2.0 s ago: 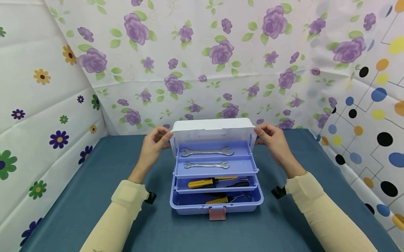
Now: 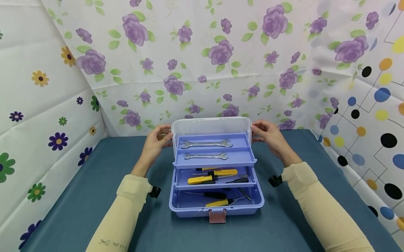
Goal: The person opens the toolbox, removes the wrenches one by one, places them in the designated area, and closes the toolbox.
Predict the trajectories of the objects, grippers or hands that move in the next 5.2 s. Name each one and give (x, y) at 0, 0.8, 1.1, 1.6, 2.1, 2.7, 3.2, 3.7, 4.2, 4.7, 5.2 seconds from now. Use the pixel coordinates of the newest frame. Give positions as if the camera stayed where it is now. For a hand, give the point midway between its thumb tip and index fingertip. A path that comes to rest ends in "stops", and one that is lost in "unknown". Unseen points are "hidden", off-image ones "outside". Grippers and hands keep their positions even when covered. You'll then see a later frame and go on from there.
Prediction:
left hand: (171, 130) (173, 129) (173, 128) (174, 129) (175, 132) (175, 134) (176, 135) (177, 138) (177, 141) stops
right hand: (247, 126) (245, 126) (244, 126) (244, 127) (243, 129) (242, 132) (241, 134) (240, 137) (240, 139) stops

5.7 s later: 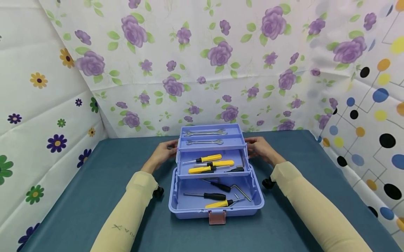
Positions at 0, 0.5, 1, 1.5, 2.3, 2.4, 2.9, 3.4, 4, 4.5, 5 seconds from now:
left hand: (177, 143) (175, 145) (171, 147) (169, 161) (172, 175) stops
right hand: (240, 142) (241, 142) (242, 142) (243, 137) (241, 124) (240, 124) (236, 123) (229, 122) (222, 127) (219, 126) (213, 125)

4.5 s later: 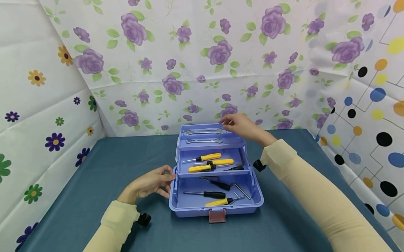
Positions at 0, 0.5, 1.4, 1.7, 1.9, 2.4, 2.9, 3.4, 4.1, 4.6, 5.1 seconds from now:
right hand: (218, 125) (213, 124) (209, 126) (208, 127) (206, 128) (203, 128) (201, 129) stops

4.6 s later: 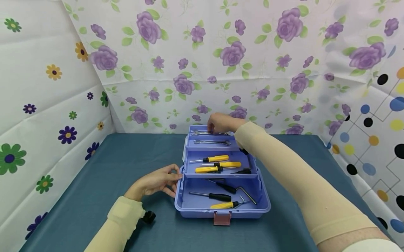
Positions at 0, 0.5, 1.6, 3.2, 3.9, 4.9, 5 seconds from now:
large silver open-ended wrench: (212, 133) (212, 133) (212, 133) (220, 118) (224, 112) (235, 110) (238, 110)
right hand: (210, 131) (209, 132) (210, 132) (216, 118) (221, 111) (232, 109) (234, 109)

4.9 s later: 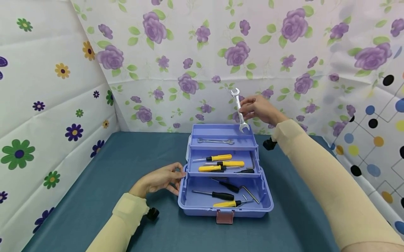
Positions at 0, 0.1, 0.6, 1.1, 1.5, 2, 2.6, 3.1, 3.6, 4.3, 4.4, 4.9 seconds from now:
large silver open-ended wrench: (239, 110) (242, 110) (248, 112) (257, 114) (260, 115) (269, 118) (283, 125) (292, 132) (300, 138) (303, 141) (303, 141) (307, 146)
right hand: (236, 109) (238, 109) (244, 109) (252, 111) (256, 113) (264, 115) (278, 122) (287, 128) (294, 134) (298, 138) (298, 138) (299, 143)

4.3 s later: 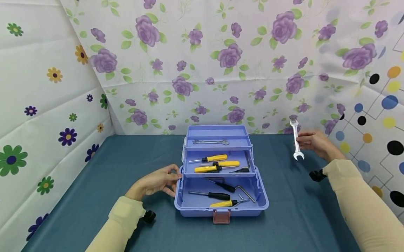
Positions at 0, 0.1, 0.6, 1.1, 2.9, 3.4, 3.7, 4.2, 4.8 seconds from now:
large silver open-ended wrench: (296, 139) (296, 140) (300, 145) (302, 151) hidden hidden (302, 158) stops
right hand: (291, 137) (291, 137) (292, 141) (296, 147) unknown

